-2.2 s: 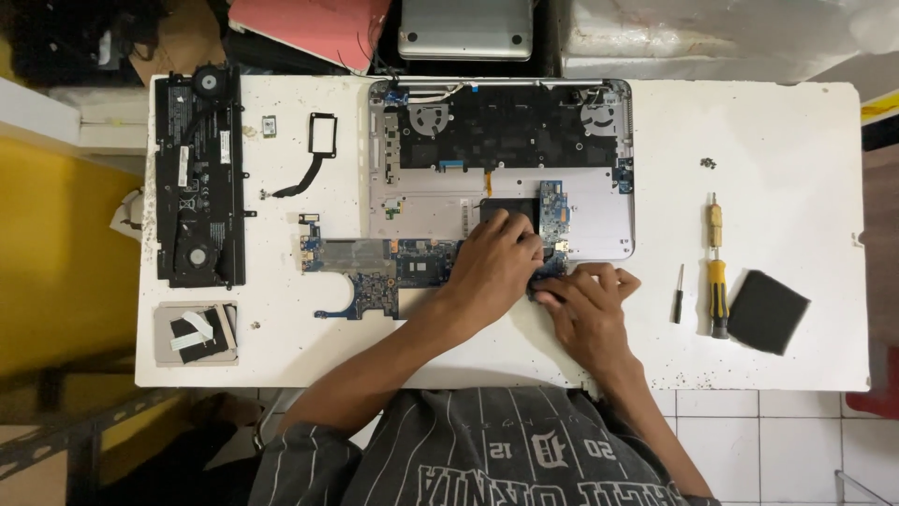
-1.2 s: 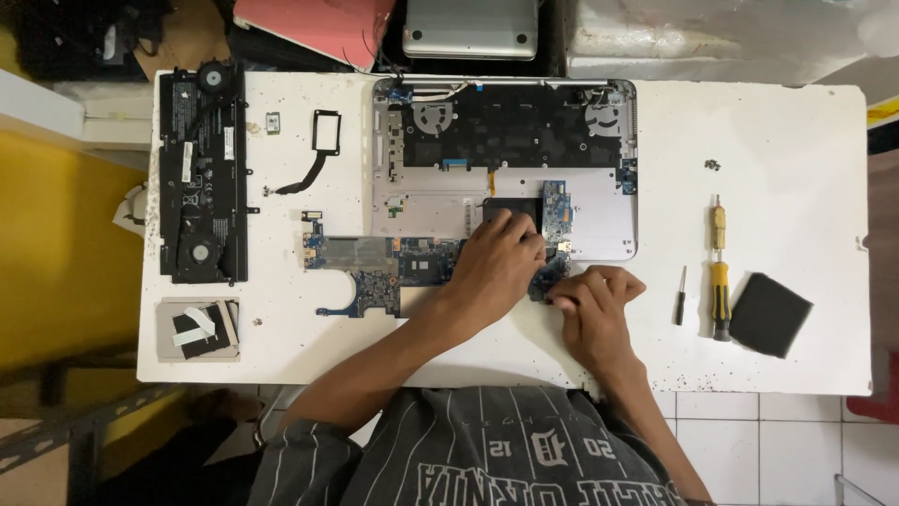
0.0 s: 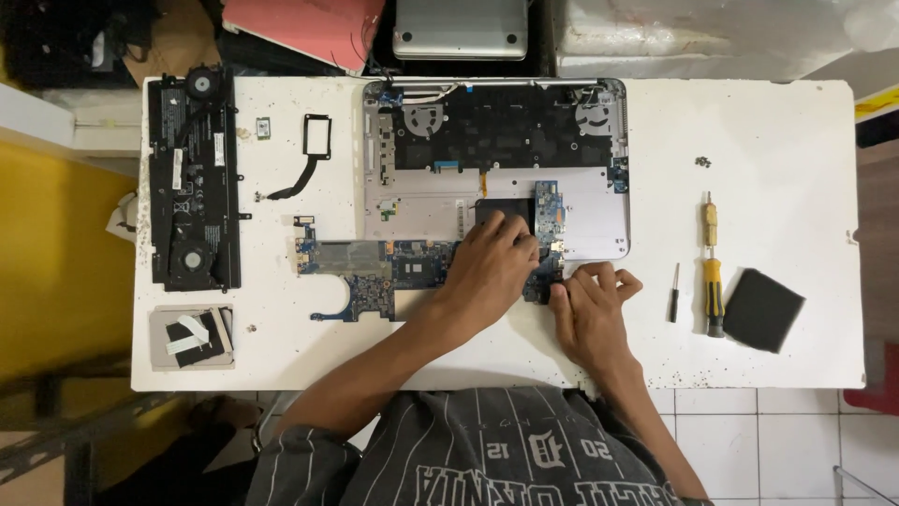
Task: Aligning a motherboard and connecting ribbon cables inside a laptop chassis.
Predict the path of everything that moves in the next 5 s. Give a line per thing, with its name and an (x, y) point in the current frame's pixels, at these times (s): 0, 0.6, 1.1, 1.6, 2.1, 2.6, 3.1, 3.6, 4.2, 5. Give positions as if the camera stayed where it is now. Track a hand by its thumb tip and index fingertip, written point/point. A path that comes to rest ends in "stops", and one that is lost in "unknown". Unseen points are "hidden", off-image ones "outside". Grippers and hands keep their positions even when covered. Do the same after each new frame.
small black brush: (558, 282) (558, 285) (557, 282) (550, 280) (546, 282) (554, 275) (542, 290) (540, 290) (532, 296) (561, 283)
right hand: (555, 285)/(562, 304) (558, 291)/(560, 306) (554, 291)/(556, 306) (543, 289)/(546, 293) (542, 290)/(541, 290) (554, 278)/(546, 277) (538, 295)/(534, 292) (522, 298)/(535, 297) (524, 295)/(536, 301) (562, 286)/(556, 289)

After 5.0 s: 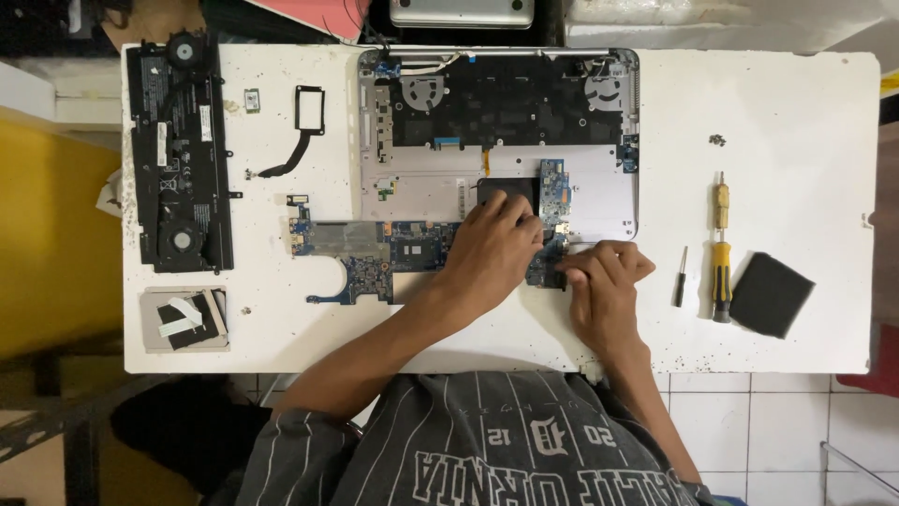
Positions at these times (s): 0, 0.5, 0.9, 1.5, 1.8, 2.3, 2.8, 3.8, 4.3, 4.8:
small black brush: (566, 267) (545, 273) (531, 284) (549, 264) (546, 266) (541, 272) (539, 275) (544, 267) (571, 251) (557, 264)
right hand: (567, 270)/(560, 272) (539, 277)/(539, 270) (520, 290)/(525, 280) (542, 268)/(546, 260) (538, 271)/(544, 263) (533, 278)/(537, 274) (531, 282)/(532, 283) (540, 269)/(538, 267) (561, 250)/(557, 244) (545, 268)/(549, 267)

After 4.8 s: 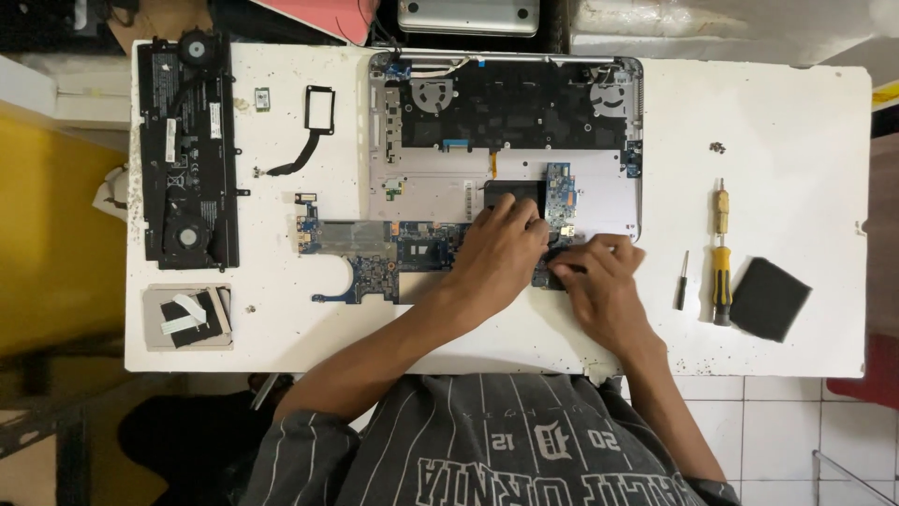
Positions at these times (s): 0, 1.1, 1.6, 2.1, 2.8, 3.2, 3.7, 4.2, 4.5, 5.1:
small black brush: (565, 263) (587, 233) (565, 238) (580, 215) (564, 225) (566, 217) (576, 215) (589, 217) (536, 264) (538, 227)
left hand: (540, 245)/(536, 243) (543, 242)/(538, 241) (536, 245)/(534, 239) (540, 242)/(536, 241) (541, 246)/(539, 236) (542, 254)/(544, 253) (538, 261)/(548, 245) (494, 252)/(517, 216) (489, 261)/(511, 213) (497, 255)/(514, 212)
right hand: (553, 267)/(556, 266) (591, 232)/(593, 239) (560, 238)/(557, 241) (571, 214)/(575, 219) (551, 229)/(547, 226) (561, 218)/(556, 217) (567, 215)/(561, 210) (584, 219)/(577, 210) (519, 267)/(519, 259) (530, 233)/(522, 227)

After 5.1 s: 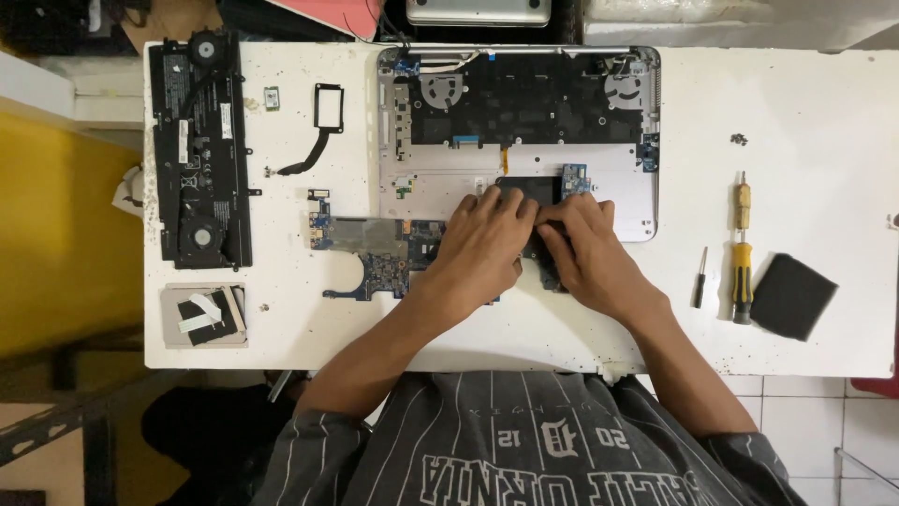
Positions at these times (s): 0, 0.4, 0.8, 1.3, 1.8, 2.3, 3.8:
blue laptop motherboard: (452, 243) (474, 245) (490, 247) (518, 235) (512, 232) (510, 234) (505, 236)
small black brush: (551, 226) (580, 236) (588, 221) (630, 191) (614, 190) (609, 192) (580, 251)
left hand: (509, 254)/(526, 210) (528, 266)/(545, 237) (543, 257)/(564, 239) (528, 321)/(578, 201) (492, 291)/(554, 207) (495, 293)/(549, 211) (495, 286)/(536, 218)
right hand: (542, 232)/(535, 226) (572, 238)/(562, 232) (588, 220)/(580, 220) (632, 190)/(620, 190) (615, 186)/(605, 190) (602, 189)/(596, 188) (569, 263)/(570, 253)

